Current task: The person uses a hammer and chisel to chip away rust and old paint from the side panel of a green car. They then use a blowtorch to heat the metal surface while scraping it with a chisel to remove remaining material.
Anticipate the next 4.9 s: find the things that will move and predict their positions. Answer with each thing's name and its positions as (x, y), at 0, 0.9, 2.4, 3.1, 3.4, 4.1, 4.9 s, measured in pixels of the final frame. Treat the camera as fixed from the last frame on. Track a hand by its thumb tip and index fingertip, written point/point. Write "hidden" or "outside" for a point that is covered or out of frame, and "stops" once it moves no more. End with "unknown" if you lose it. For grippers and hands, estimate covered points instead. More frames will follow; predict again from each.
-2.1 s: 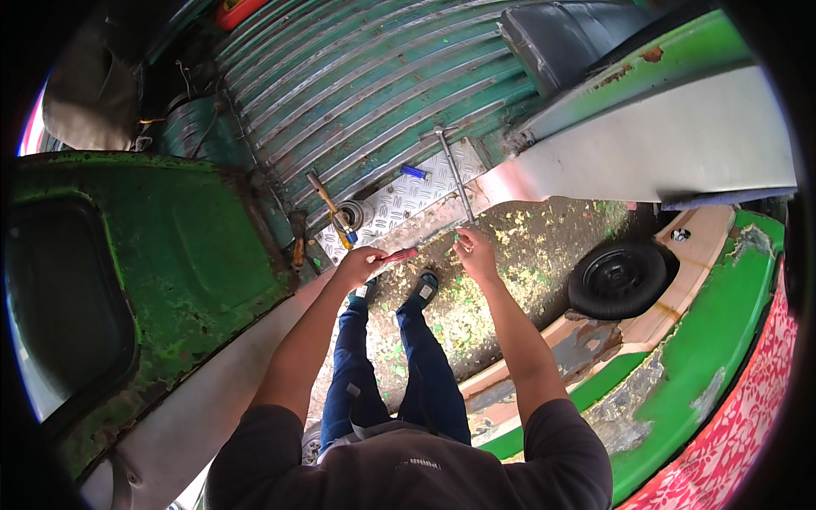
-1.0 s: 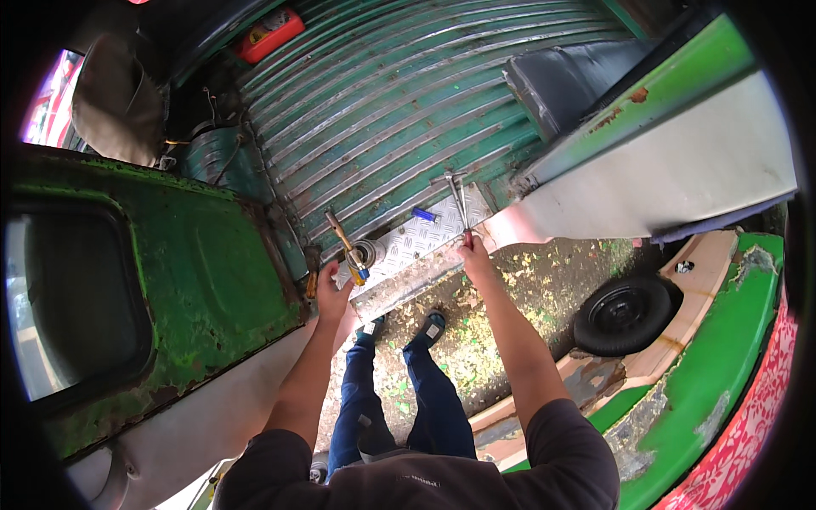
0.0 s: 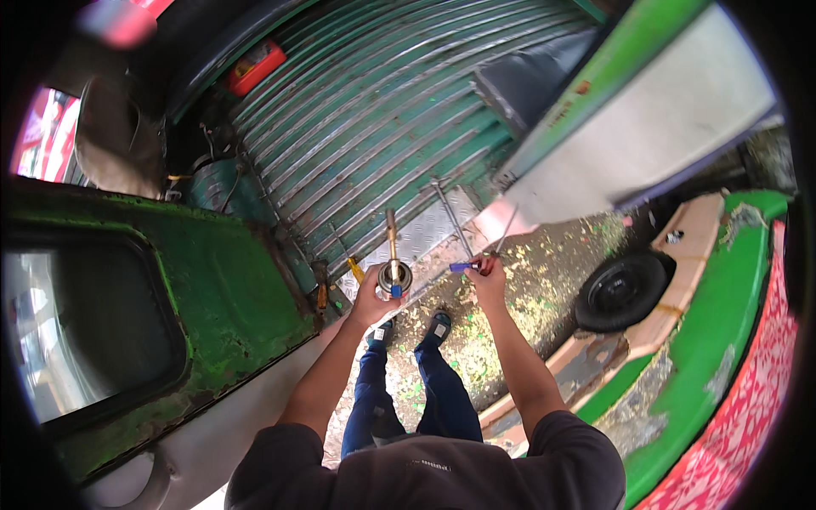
gas canister blowtorch: (394, 274) (553, 421) (569, 425) (569, 429) (569, 428) (569, 426) (558, 442)
red-handled metal scraper: (498, 247) (589, 467) (591, 456) (593, 460) (591, 458) (595, 461) (606, 468)
blue lighter: (463, 266) (568, 487) (572, 477) hidden hidden (572, 482) (601, 481)
left hand: (402, 302)/(392, 270) (529, 433)/(550, 403) (544, 431)/(576, 402) (545, 436)/(576, 404) (545, 435)/(576, 404) (545, 434)/(575, 402) (533, 449)/(559, 431)
right hand: (464, 273)/(481, 268) (564, 462)/(572, 464) (576, 450)/(577, 446) (572, 449)/(578, 453) (569, 447)/(575, 452) (577, 453)/(580, 454) (606, 461)/(593, 455)

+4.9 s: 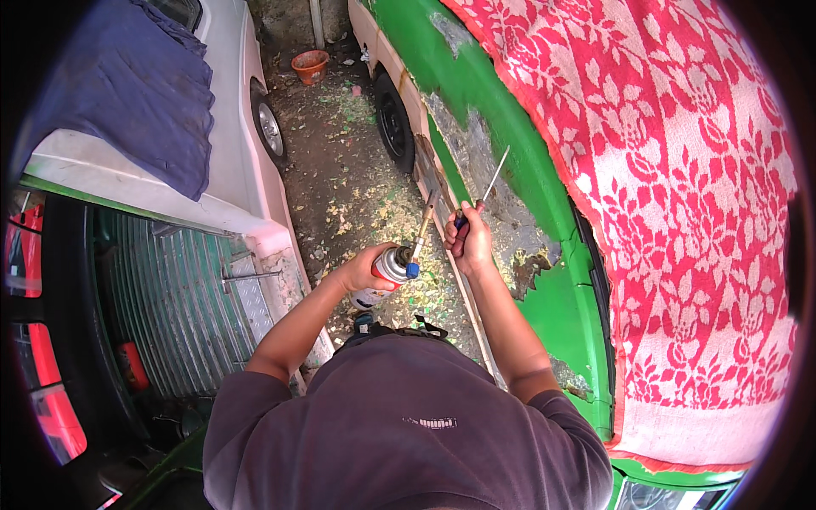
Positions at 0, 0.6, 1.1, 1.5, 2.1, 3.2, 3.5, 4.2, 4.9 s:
gas canister blowtorch: (395, 264) (387, 257) (392, 249) (393, 237) (392, 239) (364, 245) (372, 240) (379, 240) (380, 239)
red-handled metal scraper: (482, 201) (473, 194) (475, 188) (477, 187) (479, 186) (434, 221) (424, 219) (437, 221) (439, 222)
blue lighter: (459, 223) (452, 215) (453, 208) (451, 203) (448, 199) (417, 237) (411, 234) (424, 233) (425, 232)
left hand: (392, 291)/(406, 253) (383, 280)/(396, 239) (387, 260)/(402, 233) (389, 249)/(403, 224) (386, 251)/(400, 227) (374, 261)/(359, 231) (382, 260)/(362, 227) (388, 257)/(367, 225) (390, 255)/(367, 223)
right hand: (467, 202)/(453, 218) (457, 196)/(446, 211) (461, 191)/(450, 205) (460, 189)/(447, 198) (459, 188)/(443, 198) (405, 234)/(407, 246) (394, 234)/(398, 241) (403, 237)/(416, 236) (408, 233)/(414, 238)

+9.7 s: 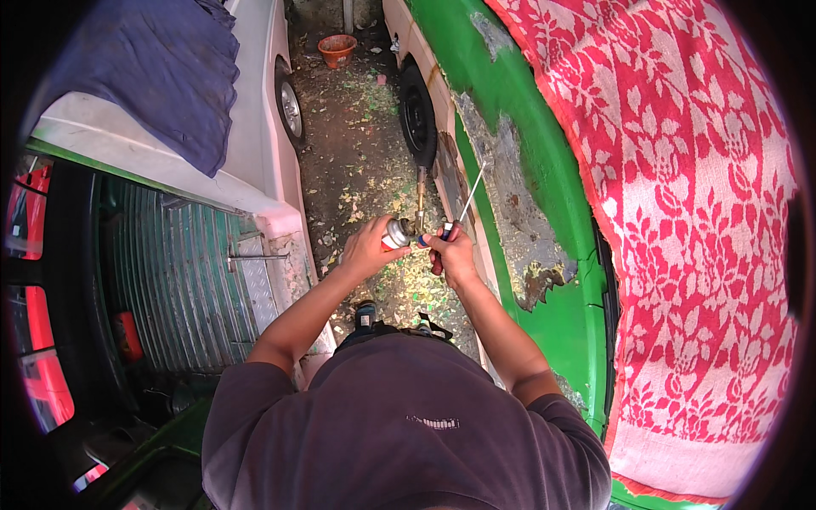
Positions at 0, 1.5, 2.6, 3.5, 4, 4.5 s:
gas canister blowtorch: (399, 233) (401, 253) (403, 256) (397, 252) (403, 233) (412, 230)
red-handled metal scraper: (459, 219) (465, 185) (466, 189) (468, 188) (471, 223) (471, 226)
blue lighter: (446, 231) (445, 201) (447, 208) (450, 206) (455, 237) (454, 237)
left hand: (408, 252)/(389, 216) (406, 275)/(401, 234) (409, 280)/(403, 239) (403, 276)/(399, 235) (410, 254)/(394, 214) (418, 251)/(401, 212)
right hand: (425, 234)/(439, 234) (454, 187)/(440, 208) (454, 193)/(443, 215) (457, 190)/(448, 194) (437, 233)/(448, 246) (436, 235)/(446, 239)

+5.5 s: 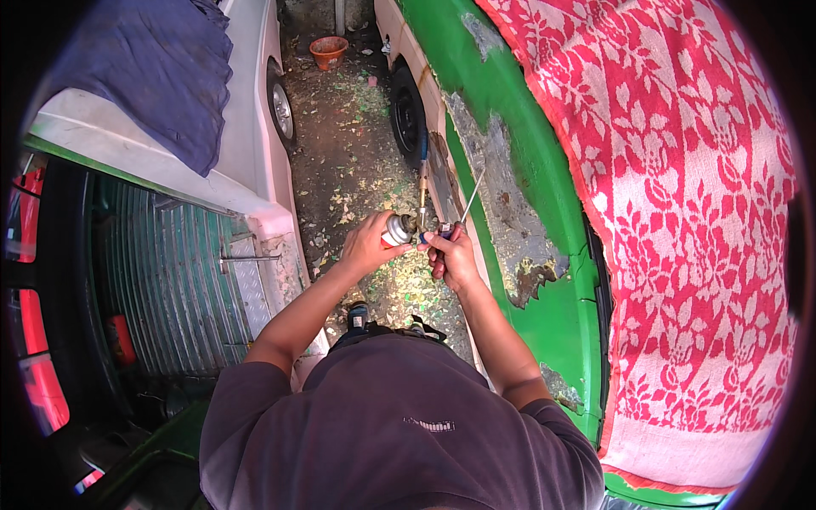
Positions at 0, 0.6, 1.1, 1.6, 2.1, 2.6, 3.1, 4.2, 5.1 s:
gas canister blowtorch: (402, 228) (402, 229) (402, 228) (402, 227) (402, 227) (401, 227) (401, 226) (358, 263) (276, 341)
red-handled metal scraper: (462, 222) (462, 221) (462, 220) (462, 219) (461, 220) (462, 219) (463, 219) (435, 218) (268, 275)
blue lighter: (445, 232) (445, 231) (446, 230) (446, 229) (446, 229) (446, 229) (446, 229) (422, 236) (268, 293)
left hand: (408, 249)/(391, 212) (409, 248)/(391, 212) (410, 248)/(392, 212) (410, 247)/(392, 211) (411, 246)/(392, 210) (410, 246)/(391, 210) (409, 245)/(391, 209) (376, 280)/(347, 251) (289, 339)/(270, 343)
right hand: (427, 233)/(430, 239) (428, 231)/(430, 241) (430, 230)/(428, 242) (432, 229)/(427, 242) (432, 228)/(426, 242) (428, 230)/(432, 236) (427, 229)/(433, 236) (424, 237)/(420, 234) (268, 291)/(273, 288)

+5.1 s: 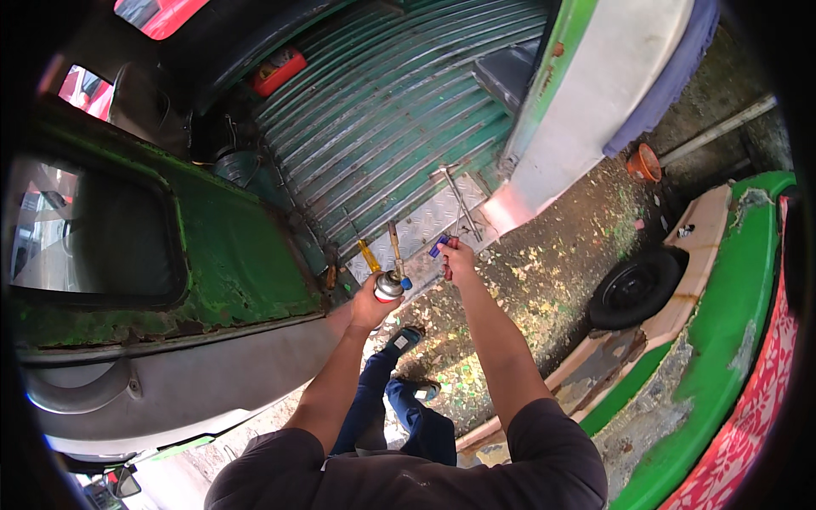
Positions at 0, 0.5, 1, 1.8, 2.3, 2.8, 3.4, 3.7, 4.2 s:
gas canister blowtorch: (390, 283) (402, 282) (516, 372) (518, 495) outside stops
red-handled metal scraper: (456, 236) (492, 256) (570, 439) outside outside outside outside outside outside
blue lighter: (439, 246) (415, 219) (415, 219) hidden hidden hidden hidden hidden hidden
left hand: (403, 300)/(382, 274) (411, 303)/(399, 272) (501, 395)/(527, 361) (501, 496)/(526, 498) outside outside stops
right hand: (438, 243)/(444, 247) (486, 275)/(482, 266) (550, 451)/(560, 437) outside outside outside outside outside outside

